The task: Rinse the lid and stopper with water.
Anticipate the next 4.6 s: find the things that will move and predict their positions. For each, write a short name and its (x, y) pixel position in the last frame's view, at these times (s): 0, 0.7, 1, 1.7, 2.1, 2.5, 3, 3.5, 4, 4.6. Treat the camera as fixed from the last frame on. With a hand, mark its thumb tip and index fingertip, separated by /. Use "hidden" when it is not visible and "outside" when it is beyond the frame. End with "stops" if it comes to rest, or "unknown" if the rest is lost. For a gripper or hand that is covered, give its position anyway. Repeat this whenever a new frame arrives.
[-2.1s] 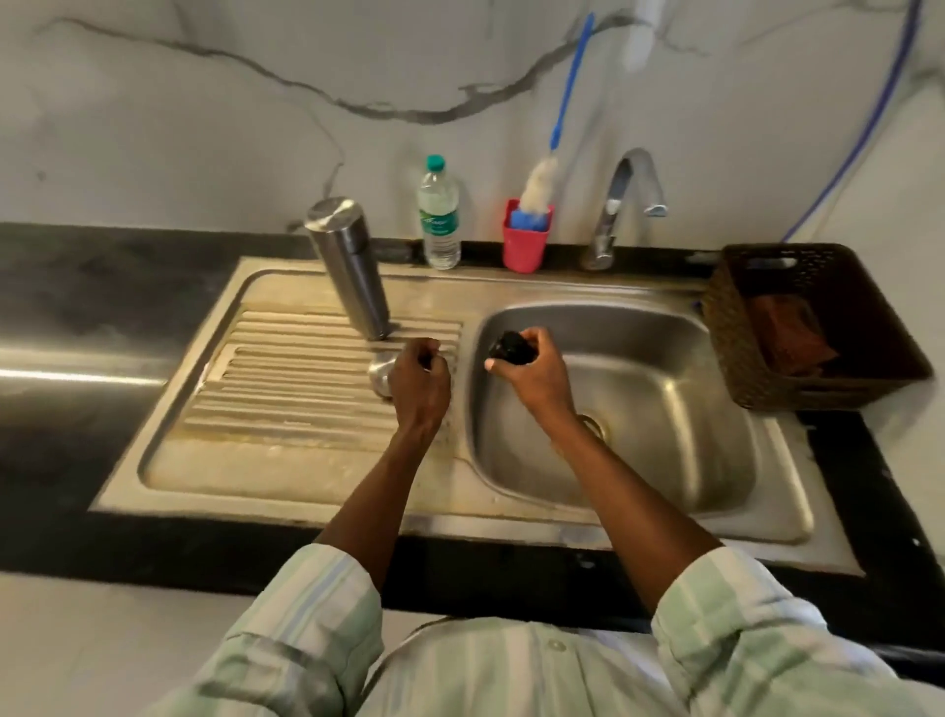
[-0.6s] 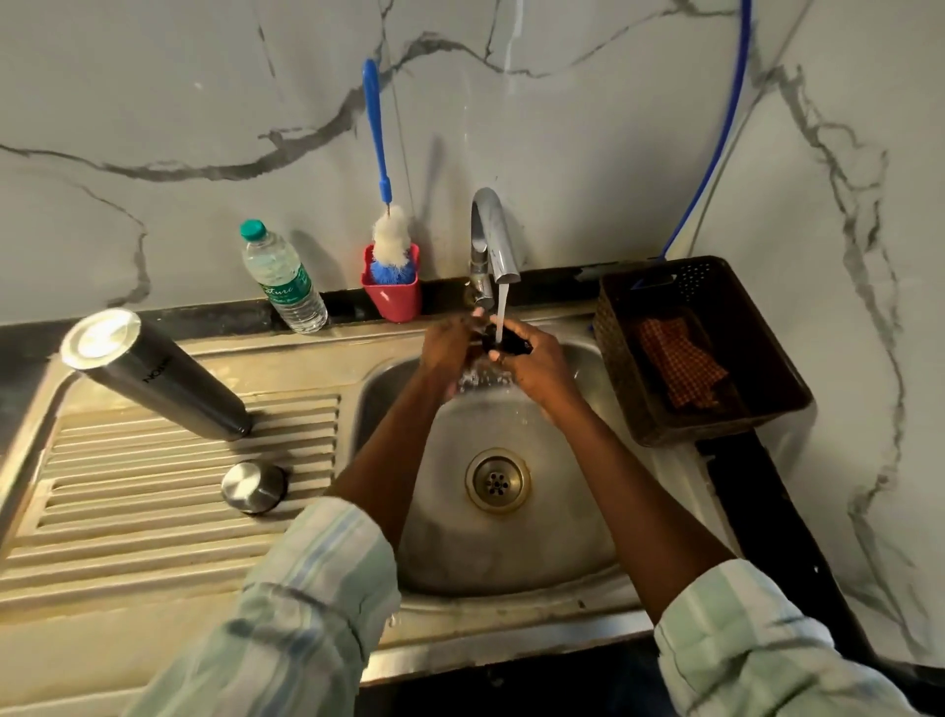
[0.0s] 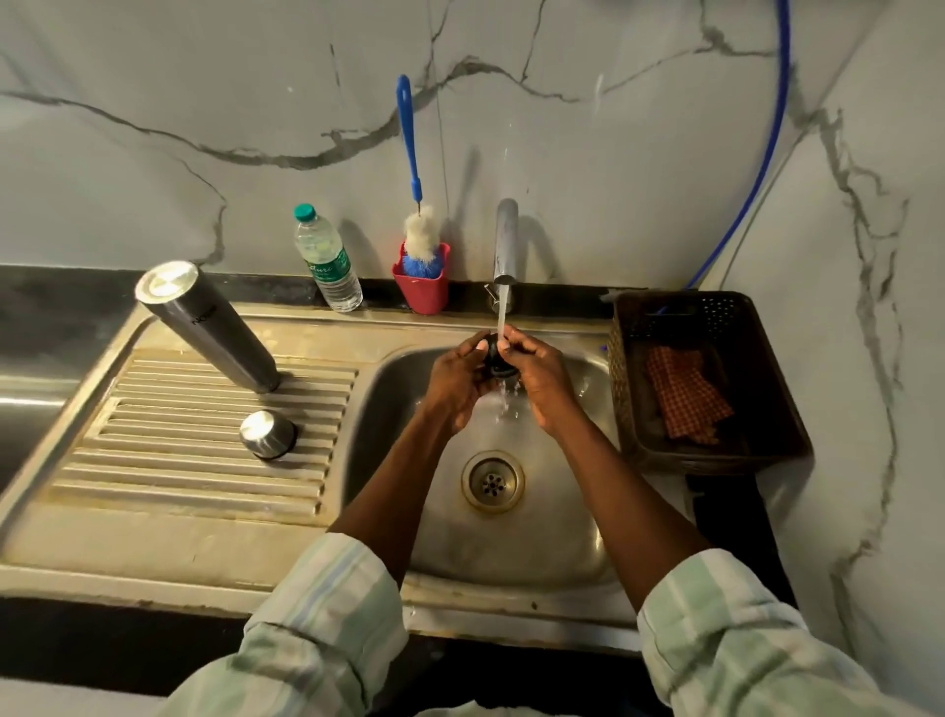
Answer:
right hand: (500, 350)/(502, 329) (489, 353)/(495, 327) (503, 340)/(499, 341) (502, 362)/(506, 340) (509, 356)/(514, 348) (498, 361)/(505, 329) (478, 358)/(492, 321) (499, 340)/(496, 328) (493, 357)/(499, 333) (522, 335)/(504, 347)

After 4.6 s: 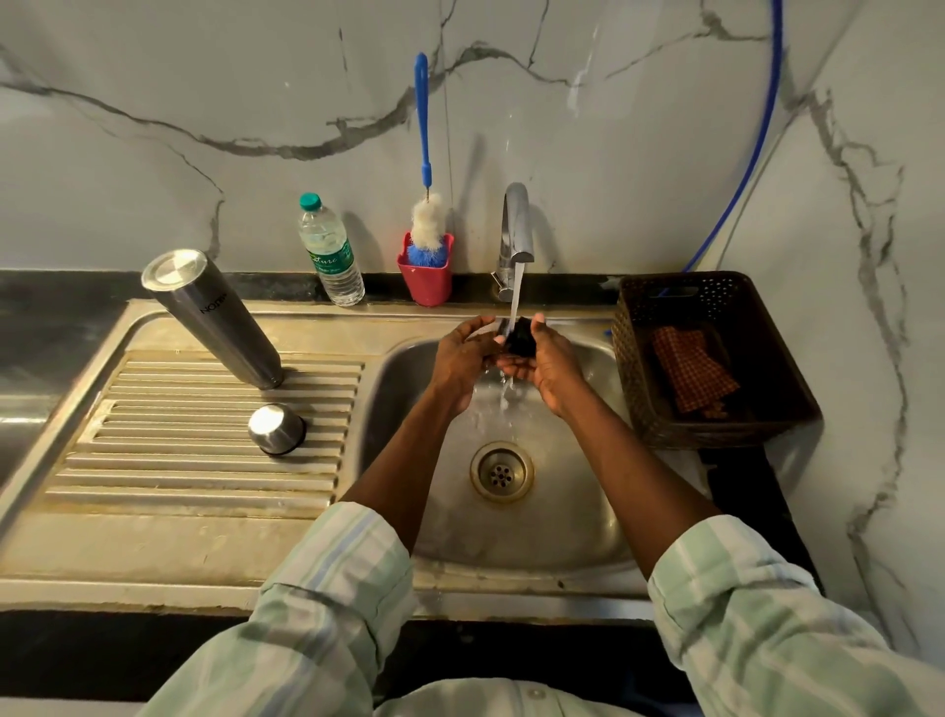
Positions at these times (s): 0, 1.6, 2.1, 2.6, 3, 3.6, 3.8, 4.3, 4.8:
black thermos stopper: (518, 339) (533, 339) (523, 359) (524, 397) (509, 360) (495, 398) (509, 461) (497, 420) (466, 421)
left hand: (497, 338)/(499, 326) (497, 280)/(500, 280) (484, 336)/(496, 321) (465, 401)/(476, 395) (454, 409)/(463, 403) (440, 427)/(455, 420) (432, 435)/(450, 428) (436, 442)/(449, 431) (400, 446)/(410, 426)
right hand: (534, 317)/(515, 331) (514, 360)/(526, 325) (504, 376)/(521, 346) (511, 391)/(530, 387) (511, 363)/(501, 337) (496, 404)/(487, 390) (502, 476)/(509, 465) (481, 427)/(504, 398) (449, 429)/(475, 402)

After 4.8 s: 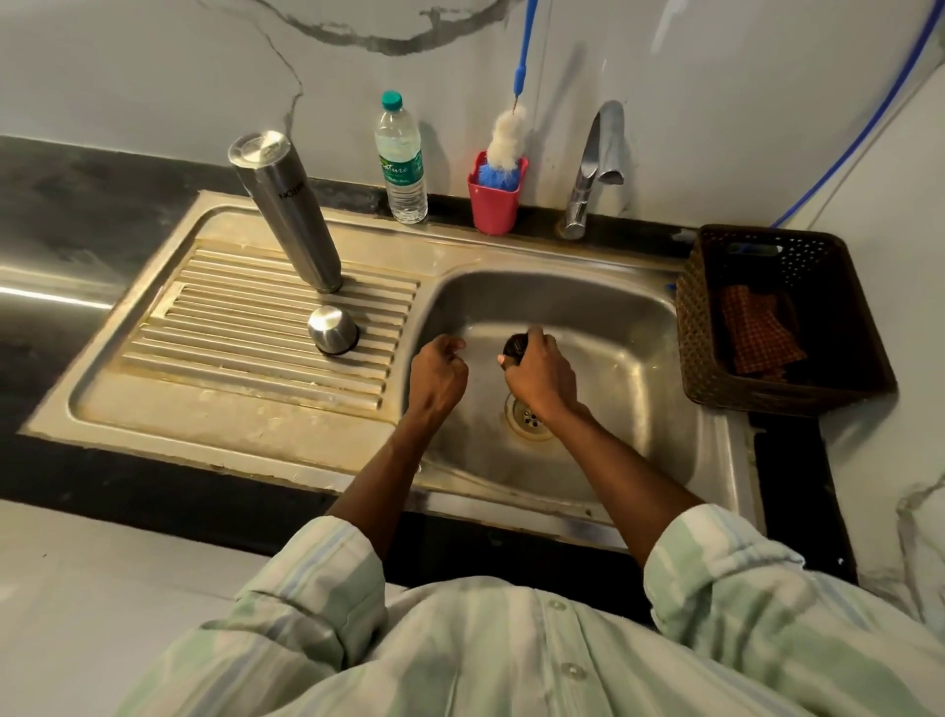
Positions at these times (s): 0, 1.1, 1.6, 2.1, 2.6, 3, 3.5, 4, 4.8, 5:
black thermos stopper: (517, 349) (319, 381) (330, 389) stops
steel thermos lid: (332, 330) (332, 330) (332, 330) (356, 323) (574, 280) (602, 260) (589, 256) (589, 264) (580, 265) (584, 257)
left hand: (450, 363)/(461, 346) (300, 399)/(291, 375) (289, 385)/(281, 367) (295, 376)/(287, 358) (512, 264)/(509, 257) (598, 199)/(587, 210) (567, 201)/(574, 209) (566, 206)/(570, 214) (568, 254)/(581, 247) (553, 253)/(571, 246)
right hand: (500, 354)/(528, 333) (317, 403)/(321, 352) (341, 340)/(313, 301) (361, 344)/(354, 294) (554, 291)/(591, 261) (583, 265)/(620, 237) (570, 263)/(608, 231) (570, 273)/(605, 242) (589, 250)/(591, 235) (594, 245)/(605, 232)

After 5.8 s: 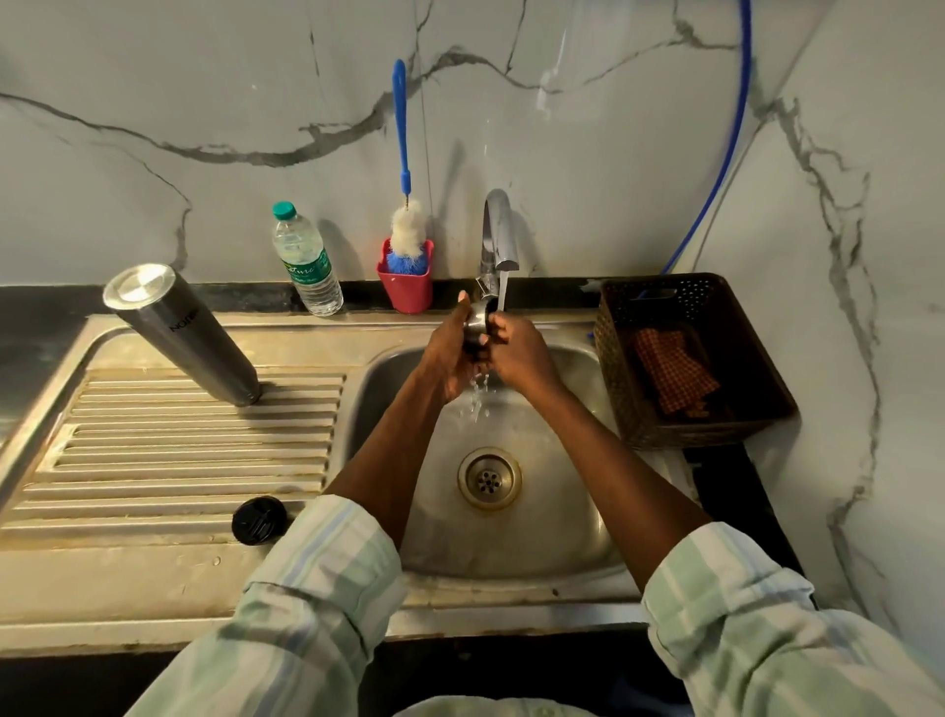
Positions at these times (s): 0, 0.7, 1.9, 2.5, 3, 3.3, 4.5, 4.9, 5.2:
steel thermos lid: (478, 321) (487, 325) (489, 354) (493, 349) (497, 346) (502, 353) (493, 366) stops
left hand: (470, 299)/(496, 317) (466, 309)/(492, 329) (486, 337)/(495, 341) (472, 345)/(486, 353) (470, 354)/(488, 349) (473, 355)/(486, 355) (471, 348)/(474, 350) (470, 354)/(477, 354) (459, 306)/(471, 295)
right hand: (481, 336)/(477, 323) (492, 362)/(479, 339) (483, 368)/(497, 353) (514, 334)/(489, 358) (484, 370)/(504, 332) (491, 370)/(506, 335) (502, 346)/(481, 379) (478, 385)/(492, 353) (474, 385)/(493, 353)

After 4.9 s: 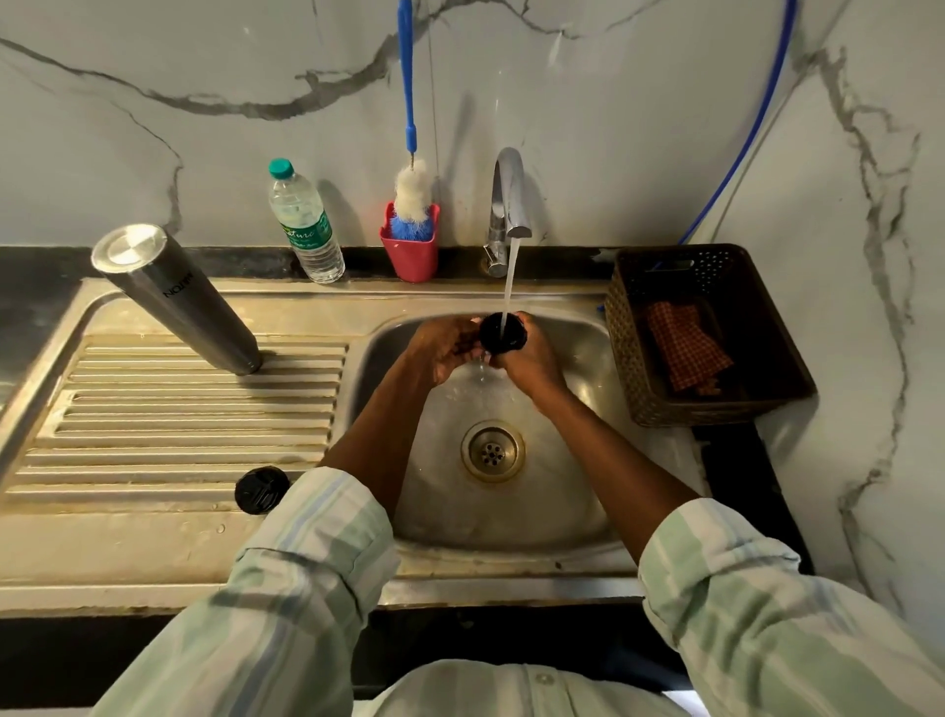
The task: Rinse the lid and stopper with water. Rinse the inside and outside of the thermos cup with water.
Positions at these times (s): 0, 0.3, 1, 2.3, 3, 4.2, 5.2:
steel thermos lid: (502, 333) (501, 334) (499, 340) (516, 406) (529, 398) (254, 403) (256, 404)
steel thermos body: (179, 302) (179, 302) (179, 302) (179, 302) (179, 302) (179, 302) (247, 289)
left hand: (477, 325)/(483, 326) (466, 275)/(478, 264) (483, 277)/(493, 264) (454, 436)/(465, 443) (454, 469)/(461, 439) (167, 405)/(174, 388) (200, 279)/(232, 311)
right hand: (484, 358)/(499, 325) (480, 357)/(501, 325) (475, 358)/(509, 327) (500, 431)/(526, 369) (515, 421)/(550, 367) (238, 432)/(255, 372) (290, 263)/(270, 272)

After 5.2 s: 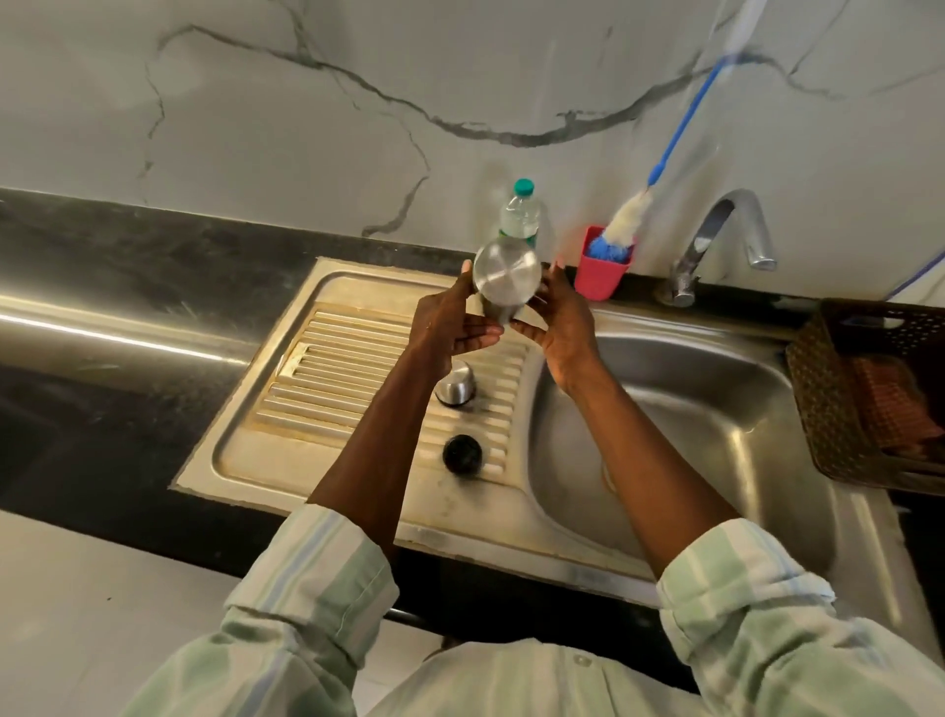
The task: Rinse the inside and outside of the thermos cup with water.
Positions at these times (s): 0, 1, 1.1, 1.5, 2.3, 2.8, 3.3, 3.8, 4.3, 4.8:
steel thermos body: (505, 281) (718, 395) (711, 386) (701, 361) (699, 371) (697, 373) (697, 372) (701, 374) (690, 396) (692, 401)
left hand: (477, 267)/(482, 297) (666, 320)/(678, 320) (681, 304)/(680, 302) (692, 280)/(694, 291) (662, 332)/(681, 325) (652, 331)/(666, 330) (676, 282)/(678, 288) (653, 327)/(667, 315) (645, 389)/(666, 390) (631, 434)/(659, 410)
right hand: (552, 264)/(525, 270) (695, 384)/(712, 358) (689, 375)/(711, 348) (679, 355)/(706, 327) (679, 372)/(705, 337) (671, 370)/(699, 342) (675, 373)/(703, 344) (677, 375)/(705, 348) (666, 388)/(692, 372) (672, 396)/(702, 378)

